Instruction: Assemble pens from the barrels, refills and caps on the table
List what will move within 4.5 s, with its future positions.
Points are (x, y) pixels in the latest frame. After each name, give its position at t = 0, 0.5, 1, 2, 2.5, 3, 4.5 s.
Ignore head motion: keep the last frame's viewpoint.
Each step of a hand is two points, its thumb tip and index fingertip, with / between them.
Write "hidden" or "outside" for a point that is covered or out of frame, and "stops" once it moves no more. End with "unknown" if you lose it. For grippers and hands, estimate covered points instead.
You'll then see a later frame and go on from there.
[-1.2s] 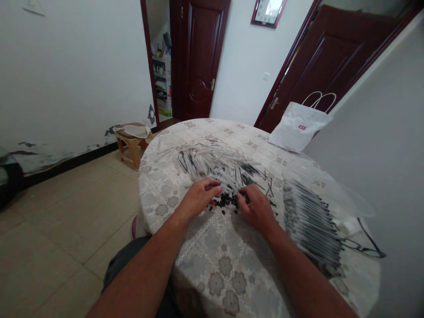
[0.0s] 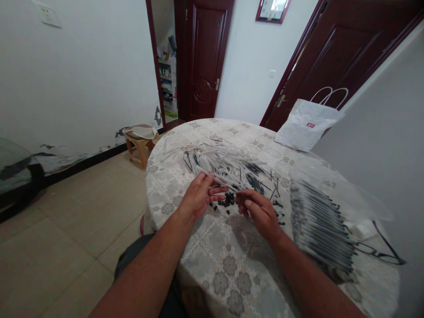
small black pen end plug: hidden hidden (227, 206) (240, 191) (237, 192) stops
left hand: (216, 173)/(216, 178) (219, 177)/(219, 181) (216, 176)/(211, 176) (226, 180)/(221, 180) (229, 183)/(223, 182) (231, 185)/(226, 185) (232, 188)/(226, 187)
right hand: (245, 200)/(238, 196) (240, 197)/(241, 196) (230, 210)/(228, 210) (241, 193)/(242, 190) (238, 195)/(241, 192) (239, 195)/(241, 193) (241, 198)/(240, 201)

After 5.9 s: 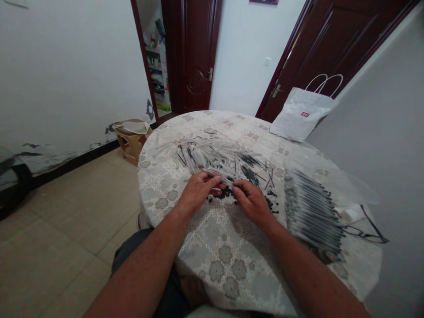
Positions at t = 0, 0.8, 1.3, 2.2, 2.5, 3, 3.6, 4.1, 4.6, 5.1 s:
translucent pen barrel: (219, 178) (256, 160) (278, 149) (262, 154) (257, 157) (249, 164) (207, 201) (224, 176) stops
left hand: (223, 177)/(222, 178) (243, 195)/(247, 191) (272, 225)/(272, 220) (233, 191)/(238, 187) (224, 186)/(226, 181) (214, 181)/(216, 178) (202, 164)/(203, 161) (208, 167)/(207, 164) (204, 168)/(204, 165) (206, 167)/(203, 165)
right hand: (234, 189)/(231, 189) (267, 172)/(264, 169) (289, 166)/(285, 163) (274, 170)/(271, 167) (271, 172)/(267, 168) (262, 175)/(260, 171) (224, 200)/(223, 205) (243, 181)/(241, 182) (240, 185)/(237, 184) (239, 187)/(237, 185)

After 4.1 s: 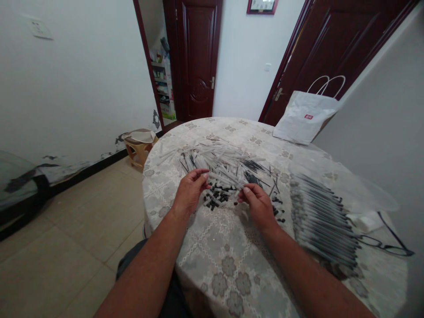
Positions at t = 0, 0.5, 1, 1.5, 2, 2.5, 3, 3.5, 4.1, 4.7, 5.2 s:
translucent pen barrel: (225, 183) (223, 183) (223, 183) (223, 183) (220, 187) (222, 184) (262, 183) (315, 188) hidden hidden hidden
left hand: (209, 175)/(208, 171) (205, 176)/(205, 173) (206, 175)/(204, 173) (207, 176)/(205, 174) (207, 173)/(207, 172) (211, 172)/(209, 171) (233, 195)/(231, 190) (228, 189)/(225, 187) (210, 177)/(209, 176) (206, 185)/(207, 185) (189, 182)/(190, 177)
right hand: (244, 188)/(242, 189) (242, 193)/(239, 191) (241, 194)/(238, 192) (241, 194)/(239, 192) (233, 202)/(227, 194) (234, 193)/(231, 195) (280, 191)/(276, 190) (327, 194)/(324, 193) (265, 205)/(262, 204) (260, 196)/(263, 199) (262, 192)/(265, 194)

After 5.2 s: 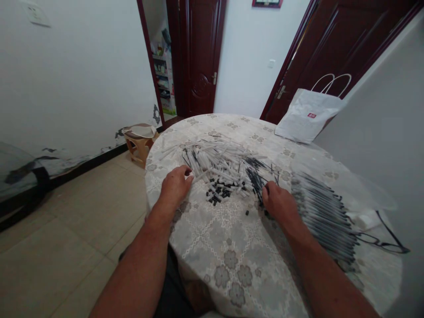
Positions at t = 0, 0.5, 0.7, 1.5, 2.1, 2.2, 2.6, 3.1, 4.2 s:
translucent pen barrel: hidden (202, 176) (207, 176) (211, 175) (227, 188) (229, 188) (214, 174) (224, 182) (224, 185)
thin pen refill: hidden (254, 184) (246, 187) (234, 188) (240, 195) hidden hidden hidden hidden
small black pen end plug: (247, 213) (247, 213) (247, 213) (247, 213) (246, 211) (246, 210) (246, 209) (240, 189) (241, 190)
left hand: (192, 177)/(192, 173) (204, 183)/(204, 182) (211, 179)/(209, 179) (215, 175)/(210, 173) (235, 190)/(231, 188) (237, 192)/(234, 190) (219, 176)/(215, 174) (230, 184)/(227, 180) (236, 188)/(231, 185)
right hand: (264, 189)/(267, 191) (257, 190)/(256, 190) (251, 193)/(249, 193) (245, 196)/(243, 197) (242, 199)/(244, 199) (243, 200)/(246, 201) (248, 212)/(248, 211) (243, 194)/(240, 192) (243, 193)/(243, 190)

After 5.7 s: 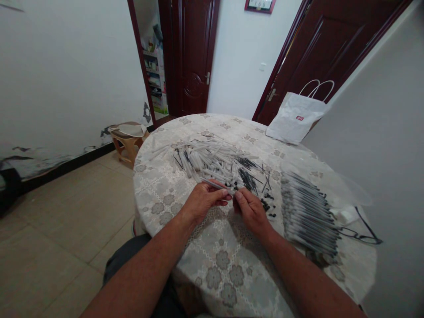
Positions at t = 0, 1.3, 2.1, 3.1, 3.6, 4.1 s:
translucent pen barrel: (219, 185) (227, 186) (224, 188) (218, 187) (218, 189) (217, 185)
left hand: (230, 191)/(227, 190) (215, 180)/(213, 179) (202, 196)/(205, 195) (198, 173)/(201, 175) (205, 178)/(209, 179) (209, 173)/(208, 177)
right hand: (238, 194)/(236, 206) (244, 192)/(241, 205) (240, 193)/(238, 192) (234, 200)/(231, 198) stops

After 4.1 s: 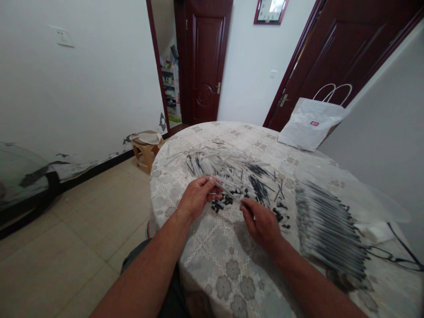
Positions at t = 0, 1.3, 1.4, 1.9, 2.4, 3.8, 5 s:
translucent pen barrel: (227, 192) (232, 189) (232, 191) (323, 196) (324, 197) hidden hidden
left hand: (219, 179)/(219, 184) (225, 182)/(223, 181) (228, 186)/(226, 184) (219, 186)/(217, 186) (213, 190)/(211, 187) unknown
right hand: (243, 209)/(239, 203) (249, 196)/(243, 197) (246, 202)/(243, 200) (325, 201)/(322, 201) (340, 204)/(334, 201) (266, 199)/(269, 204) (265, 195)/(266, 199)

